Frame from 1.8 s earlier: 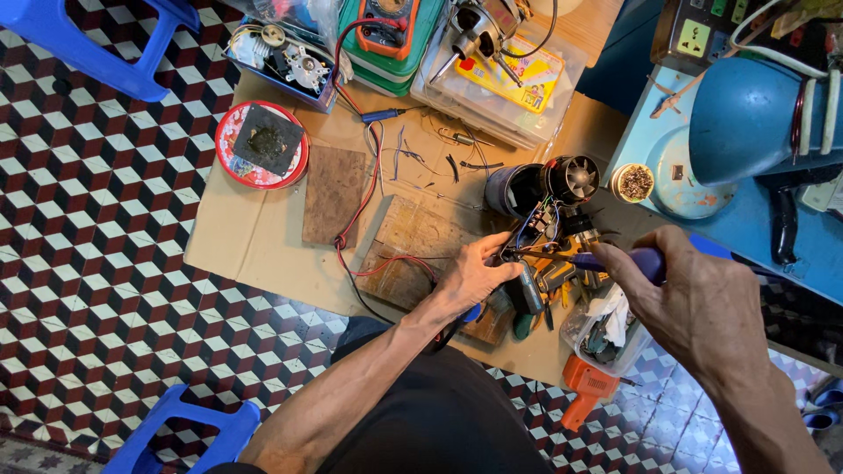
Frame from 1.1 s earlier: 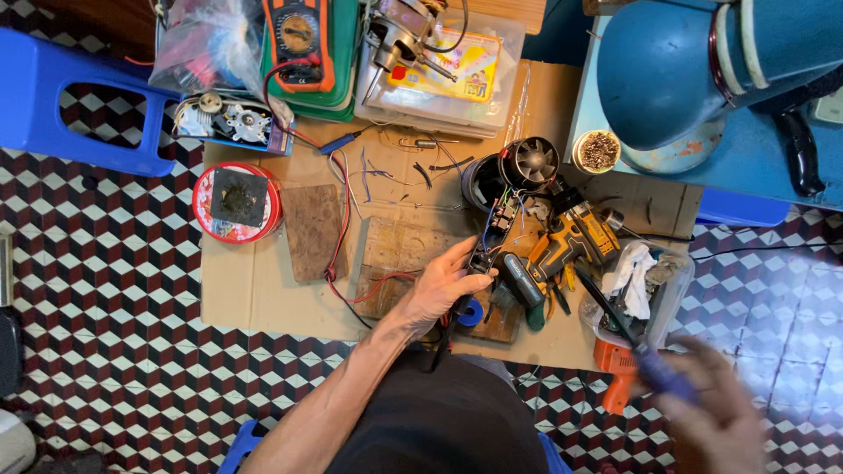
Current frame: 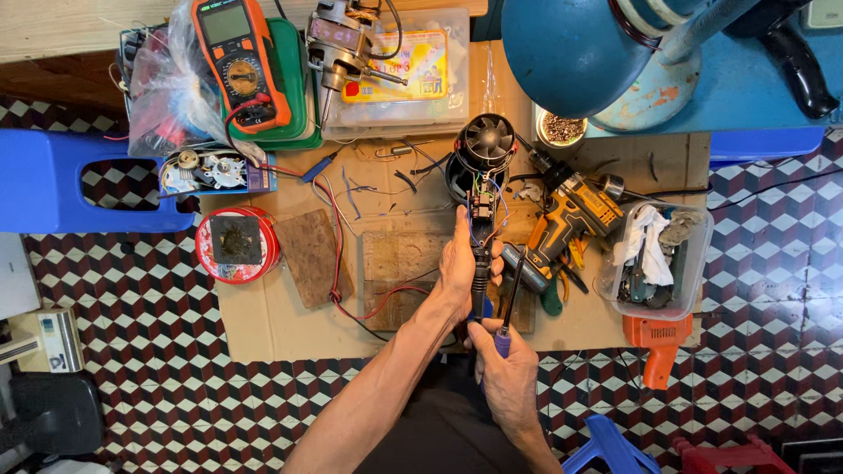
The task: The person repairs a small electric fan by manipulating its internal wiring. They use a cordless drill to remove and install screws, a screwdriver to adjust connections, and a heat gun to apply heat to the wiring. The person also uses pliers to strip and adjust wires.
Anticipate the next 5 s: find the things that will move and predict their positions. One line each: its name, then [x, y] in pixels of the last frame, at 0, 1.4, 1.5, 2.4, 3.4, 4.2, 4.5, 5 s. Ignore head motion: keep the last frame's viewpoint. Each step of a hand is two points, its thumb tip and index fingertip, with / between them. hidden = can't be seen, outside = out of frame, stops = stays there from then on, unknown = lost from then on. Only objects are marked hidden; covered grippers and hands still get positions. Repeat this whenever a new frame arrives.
opened black hair dryer with fan, wiring and cord: [482, 192] [487, 190] [487, 192] [479, 179] [461, 164] [470, 163] stops
purple-handled screwdriver: [506, 325] [643, 289] [651, 272] [644, 262] stops
yellow and black cordless drill: [564, 217] [564, 217] [564, 217] [572, 212] [664, 244] [643, 237] [637, 237] [578, 197]
left hand: [456, 210]/[497, 233] [494, 254]/[493, 226] [494, 255]/[495, 233] [485, 251]/[480, 217] [460, 219]/[459, 208] [466, 221]/[453, 204] [465, 220]/[451, 203] [470, 220]/[458, 202]
right hand: [475, 330]/[470, 335] [617, 283]/[619, 298] [636, 264]/[643, 273] [552, 207]/[554, 207] [623, 276]/[623, 253] [608, 269]/[605, 253] [602, 269]/[598, 252] [564, 248]/[567, 223]

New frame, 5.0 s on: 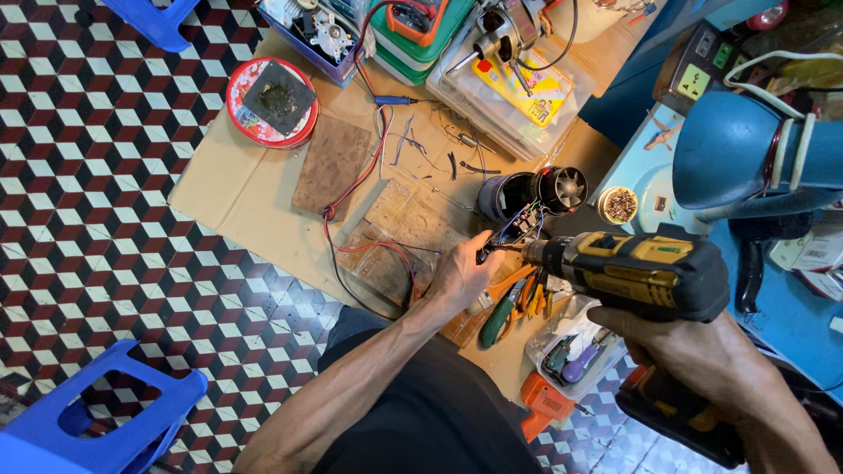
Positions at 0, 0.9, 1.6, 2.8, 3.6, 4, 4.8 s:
yellow and black cordless drill: [639, 290] [640, 322] [633, 331] [624, 310] [628, 307] [627, 304] [629, 274]
left hand: [500, 252]/[492, 232] [498, 252]/[495, 242] [495, 250]/[491, 241] [494, 251]/[492, 238] [495, 243]/[494, 240] [497, 243]/[495, 243] [500, 254]/[497, 250]
right hand: [592, 317]/[600, 302] [588, 336]/[596, 324] [588, 345]/[591, 338] [583, 338]/[590, 316] [580, 324]/[589, 319] [583, 325]/[591, 324] [583, 308]/[595, 294]

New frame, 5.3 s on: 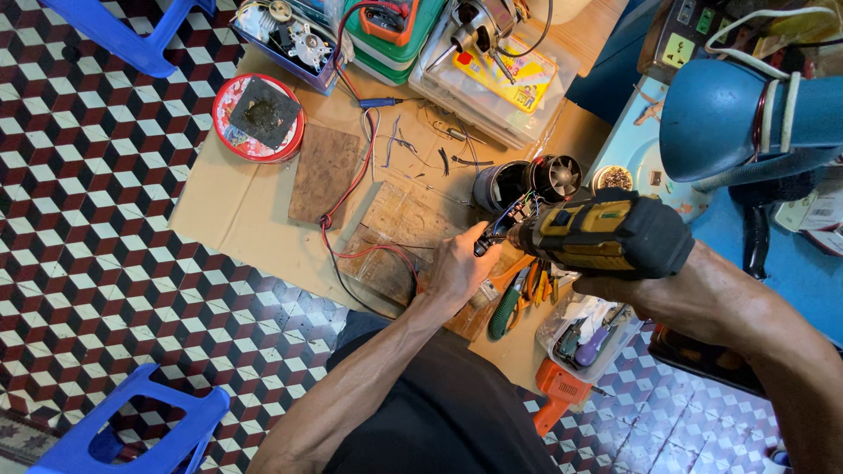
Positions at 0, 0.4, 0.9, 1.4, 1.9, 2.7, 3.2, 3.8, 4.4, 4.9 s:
opened black hair dryer with fan, wiring and cord: [520, 201] [518, 201] [520, 207] [502, 199] [513, 215] [525, 222] [526, 219] [525, 226] [514, 205] [508, 205]
yellow and black cordless drill: [616, 246] [606, 243] [736, 376] [621, 333] [639, 352] stops
left hand: [496, 243]/[490, 241] [496, 244]/[491, 244] [486, 242]/[486, 230] [463, 230]/[467, 234] [492, 211]/[500, 247] [502, 217]/[518, 254] [500, 217]/[515, 256] [502, 230]/[516, 270] [499, 229]/[489, 212] [482, 225]/[479, 217]
right hand: [578, 295]/[567, 248] [567, 295]/[554, 248] [689, 368]/[691, 348] [613, 319]/[600, 310] [501, 323]/[493, 320] [449, 326]/[433, 332] [453, 324]/[437, 330] [518, 305]/[506, 299] [500, 253]/[491, 245] [498, 241]/[491, 234]

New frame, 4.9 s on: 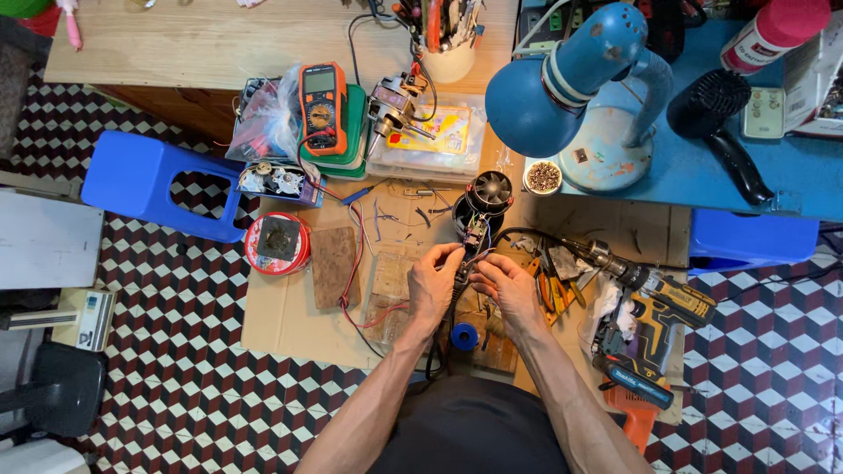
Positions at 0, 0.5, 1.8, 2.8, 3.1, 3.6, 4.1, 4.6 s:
left hand: [459, 252]/[458, 247] [459, 261]/[464, 251] [470, 269]/[470, 256] [457, 247]/[462, 258] [453, 251]/[461, 253] [467, 260]/[469, 255] stops
right hand: [484, 261]/[479, 257] [484, 262]/[480, 263] [491, 261]/[490, 257] [499, 260]/[503, 252] [501, 257]/[498, 254] [490, 251]/[494, 240] [488, 252]/[487, 244] [481, 255]/[481, 245]

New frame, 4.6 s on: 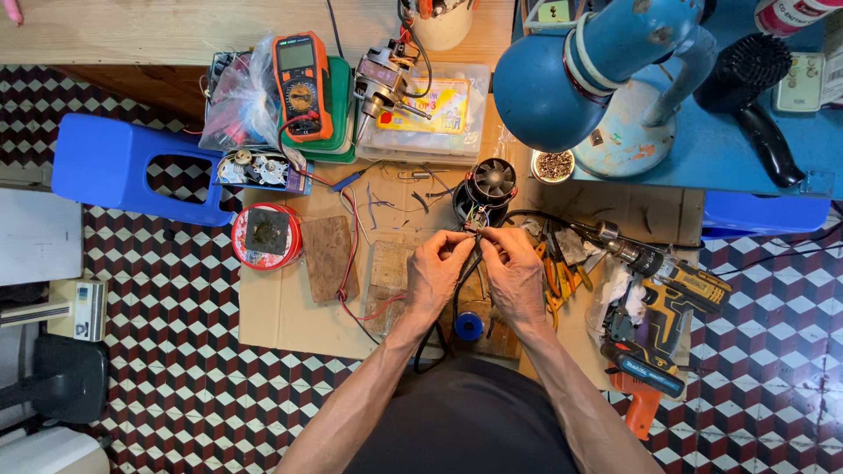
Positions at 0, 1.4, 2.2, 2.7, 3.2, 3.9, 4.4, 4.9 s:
orange soldering gun: [641, 396] [644, 395] outside [635, 247] [609, 262] [606, 267] [604, 264] [616, 262]
left hand: [470, 241]/[467, 239] [454, 242]/[447, 242] [476, 233]/[470, 234] [472, 229]/[466, 234] [465, 244]/[460, 248] stops
right hand: [483, 242]/[483, 230] [639, 399]/[650, 385] [765, 413]/[784, 410] [581, 256]/[597, 247] [571, 269]/[590, 262] [576, 275]/[590, 269] [574, 272]/[588, 269] [575, 265]/[588, 255]

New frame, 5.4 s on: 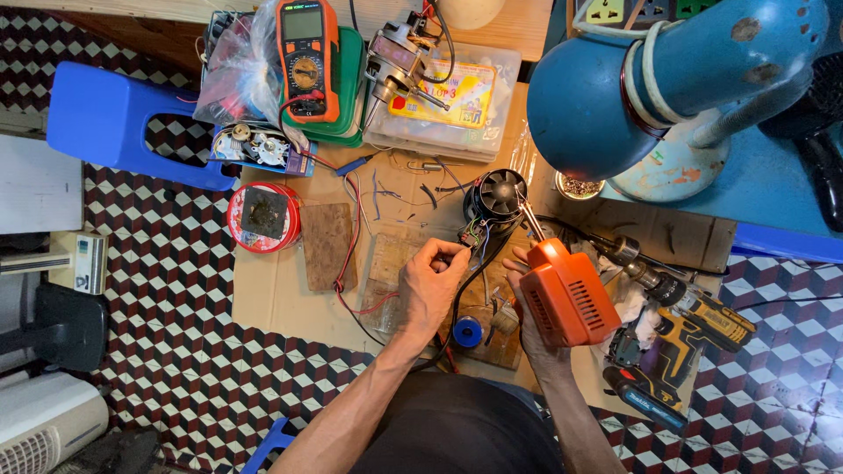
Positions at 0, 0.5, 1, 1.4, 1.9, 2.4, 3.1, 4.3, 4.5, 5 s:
orange soldering gun: [566, 292] [549, 286] [531, 288] [527, 286] [528, 285] [522, 285] [562, 354] [526, 317] stops
right hand: [514, 278]/[523, 254] [495, 277]/[507, 247] [483, 290]/[492, 260] [481, 286]/[488, 258] [476, 283]/[480, 259] [481, 293]/[486, 268] [529, 342]/[556, 321] [582, 287]/[597, 259] [593, 303]/[608, 280] [521, 353]/[552, 317]

